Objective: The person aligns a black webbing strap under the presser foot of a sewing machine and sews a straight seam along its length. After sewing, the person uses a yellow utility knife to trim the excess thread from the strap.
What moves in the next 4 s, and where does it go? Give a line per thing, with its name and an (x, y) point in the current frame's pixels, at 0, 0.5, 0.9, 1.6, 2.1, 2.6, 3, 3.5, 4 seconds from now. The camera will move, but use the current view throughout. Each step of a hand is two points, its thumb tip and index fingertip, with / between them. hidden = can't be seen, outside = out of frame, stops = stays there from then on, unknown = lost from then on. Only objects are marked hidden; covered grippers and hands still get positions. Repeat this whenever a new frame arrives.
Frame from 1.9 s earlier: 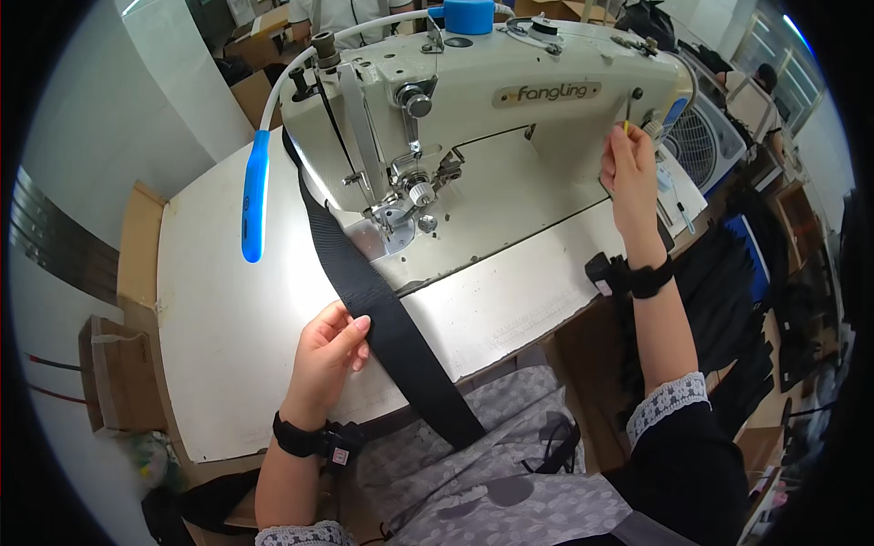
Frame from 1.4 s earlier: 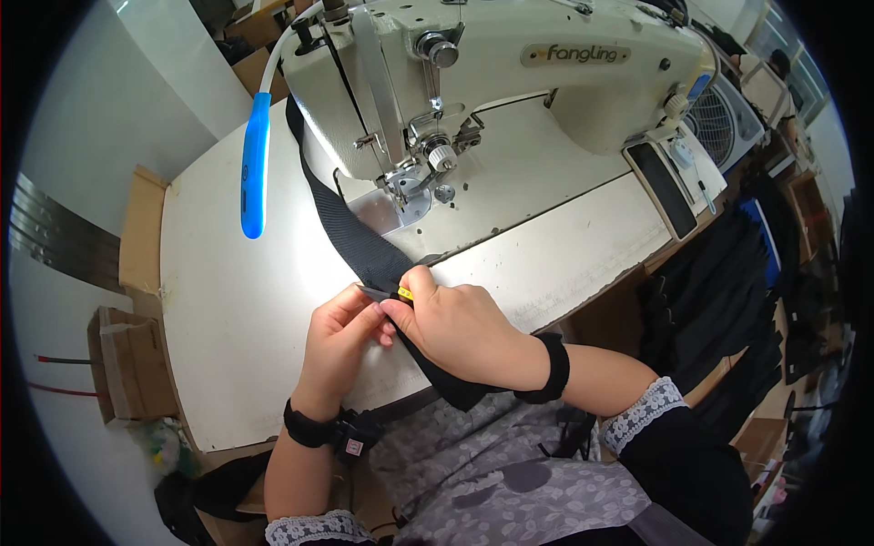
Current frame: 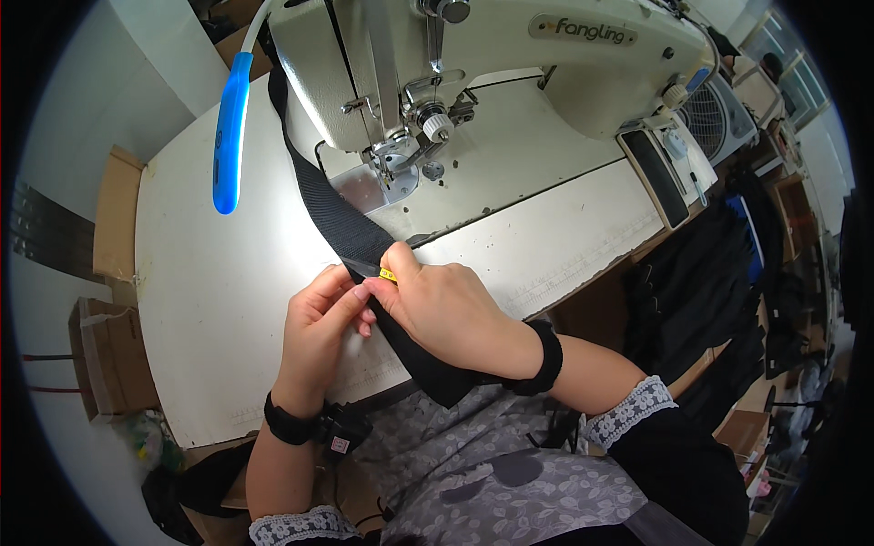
black webbing strap: (358, 243) (375, 276) (372, 275) (358, 266) (357, 288) (388, 290) (371, 284) (380, 286) (382, 288)
yellow thread snips: (384, 273) (487, 186) (658, 78) stops
left hand: (363, 285)/(371, 284) (354, 286)/(352, 295) (348, 280)/(345, 286) (333, 269)/(329, 274) (375, 443)/(375, 384) (371, 352)/(374, 331) (378, 339)/(374, 331) (372, 348)/(368, 337) (382, 345)/(372, 341)
right hand: (370, 285)/(399, 274) (480, 201)/(483, 195) (622, 114)/(597, 119) (434, 399)/(372, 381) (434, 385)/(385, 391) (402, 298)/(401, 338) (389, 310)/(383, 342) (405, 358)/(402, 347) (401, 358)/(405, 351)

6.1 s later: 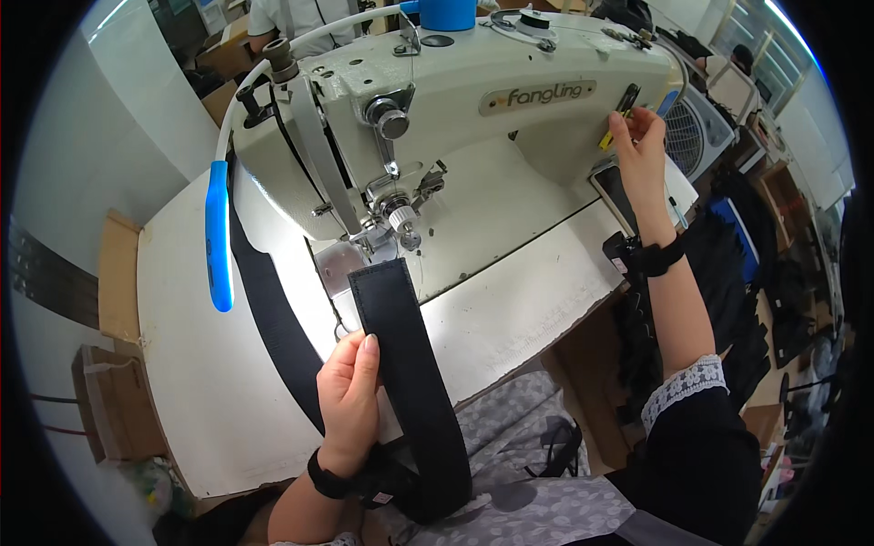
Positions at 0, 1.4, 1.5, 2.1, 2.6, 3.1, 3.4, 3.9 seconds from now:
black webbing strap: (426, 416) (448, 435) (448, 435) (454, 445) (437, 430) (413, 442) (416, 451) (454, 416)
yellow thread snips: (617, 120) (442, 331) (441, 335) (421, 351) (618, 153) (619, 116) stops
left hand: (366, 340)/(387, 334) (407, 366)/(398, 326) (408, 366)/(399, 326) (415, 377)/(415, 348) (395, 354)/(379, 341) (360, 327)/(353, 318) (336, 435)/(316, 404) (458, 501)/(465, 473)
right hand: (614, 112)/(627, 112) (437, 346)/(445, 319) (441, 349)/(446, 322) (435, 359)/(442, 341) (618, 148)/(612, 133) (470, 373)/(440, 341) (415, 391)/(370, 387) (399, 337)/(378, 341)

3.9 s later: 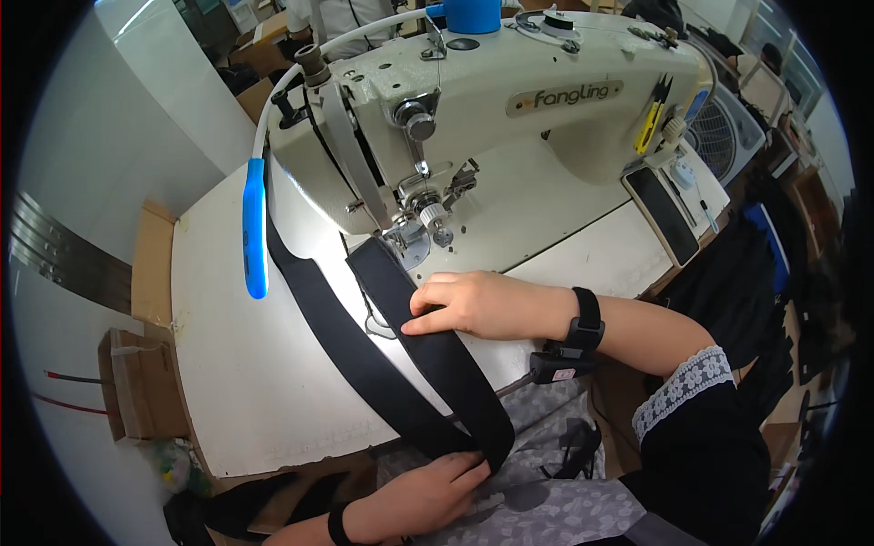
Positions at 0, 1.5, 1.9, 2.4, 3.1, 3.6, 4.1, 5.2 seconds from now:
black webbing strap: (478, 409) (449, 398) (464, 394) (444, 394) (452, 380) (459, 365) (457, 363) (414, 372)
left hand: (472, 495)/(483, 467) (381, 325)/(393, 293) (384, 351)/(409, 297) (372, 342)/(402, 300) (393, 363)/(417, 313) (409, 357)/(420, 311) (401, 353)/(420, 310) (361, 274)/(367, 270)
right hand: (432, 329)/(411, 331) (433, 332)/(412, 312) (478, 351)/(466, 327) (469, 359)/(471, 338) (449, 314)/(454, 310) (449, 304)/(453, 297) (514, 253)/(517, 245) (456, 374)/(442, 350)

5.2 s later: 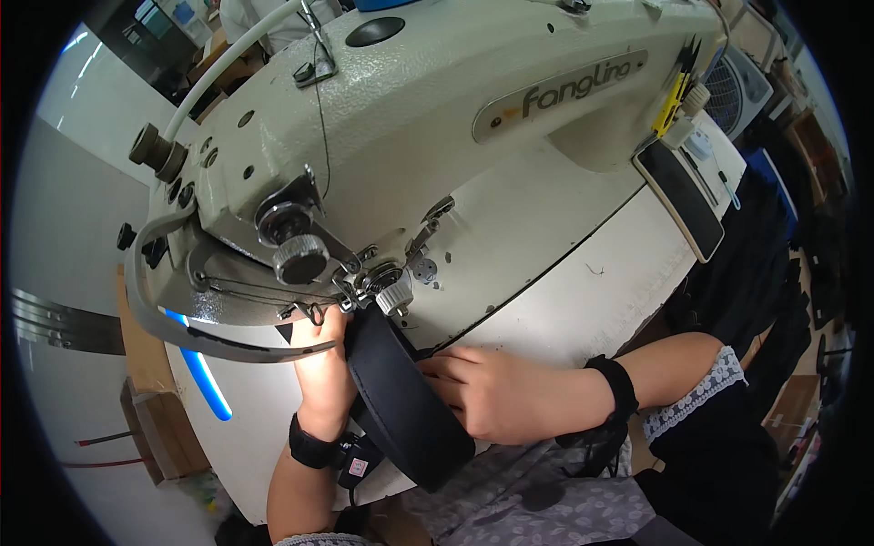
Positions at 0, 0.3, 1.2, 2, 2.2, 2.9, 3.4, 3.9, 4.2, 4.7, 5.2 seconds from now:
black webbing strap: (414, 423) (426, 425) (434, 427) (438, 427) (443, 437) (431, 438) (440, 437) (447, 436) (437, 442) (437, 445) (453, 437)
left hand: (338, 322)/(344, 315) (351, 335)/(357, 307) (363, 339)/(361, 315) (372, 348)/(371, 311) (401, 382)/(410, 342) (398, 397)/(405, 353) (403, 391)/(407, 348) (414, 401)/(421, 355) (405, 404)/(415, 359) (409, 402)/(417, 359) (418, 402)/(421, 355)
right hand: (459, 419)/(440, 394) (467, 425)/(445, 396) (484, 430)/(460, 399) (480, 434)/(464, 411) (482, 445)/(472, 426) (484, 400)/(457, 369) (469, 437)/(463, 415) (476, 436)/(467, 414) (471, 437)/(461, 413) (469, 441)/(458, 414) (481, 436)/(472, 412)

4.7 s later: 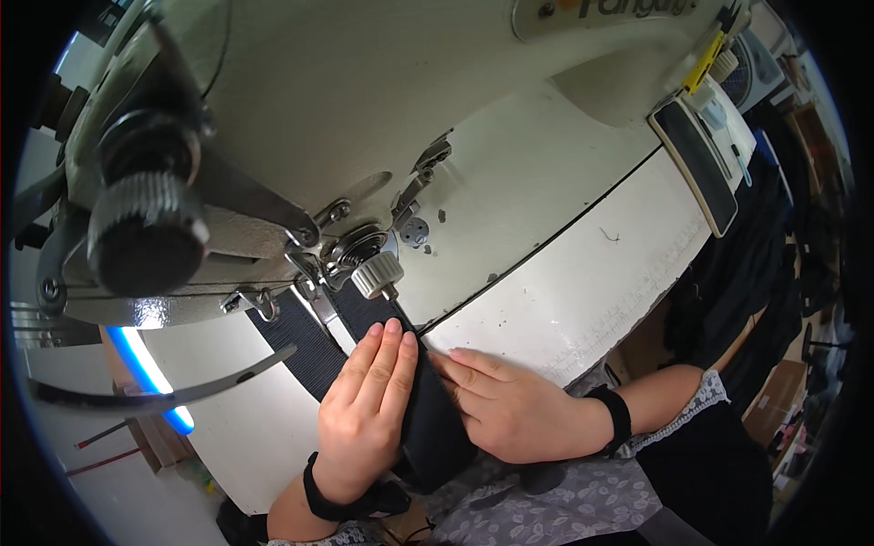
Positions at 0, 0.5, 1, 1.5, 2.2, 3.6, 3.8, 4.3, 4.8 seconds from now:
black webbing strap: (432, 434) (450, 424) (454, 421) (450, 424) (441, 423) (442, 421) (441, 421) (429, 408) (412, 391)
left hand: (399, 386)/(406, 337) (409, 386)/(411, 333) (410, 391)/(412, 333) (407, 389)/(411, 333) (403, 387)/(409, 334) (405, 389)/(415, 335) (403, 386)/(411, 334) (390, 370)/(398, 316) (375, 349)/(383, 292)
right hand: (467, 428)/(454, 397) (480, 421)/(470, 393) (486, 419)/(473, 393) (481, 420)/(466, 392) (472, 420)/(461, 391) (478, 423)/(458, 392) (476, 422)/(454, 391) (465, 411)/(448, 379) (447, 394)/(430, 359)

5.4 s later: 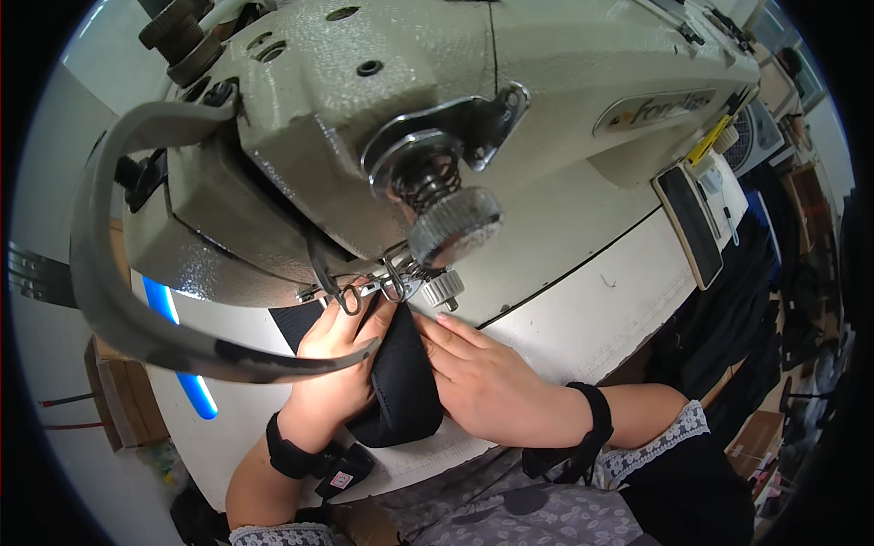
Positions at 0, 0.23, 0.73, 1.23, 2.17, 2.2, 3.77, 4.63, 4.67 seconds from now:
black webbing strap: (406, 389) (407, 392) (457, 451) (461, 455) (450, 441) (448, 441) (453, 441) (452, 455) (451, 455)
left hand: (384, 349)/(386, 301) (368, 354)/(377, 301) outside/(495, 502) (375, 414)/(401, 381) (384, 414)/(412, 387) (386, 414)/(413, 387) (388, 381)/(367, 329) (424, 422)/(427, 370) (424, 422)/(427, 370)
right hand: (438, 394)/(421, 354) (436, 392)/(412, 349) (450, 404)/(425, 367) (464, 406)/(446, 381) (483, 464)/(466, 455) (482, 463)/(466, 455) (504, 464)/(468, 455) (497, 477)/(468, 453) (497, 477)/(468, 453)

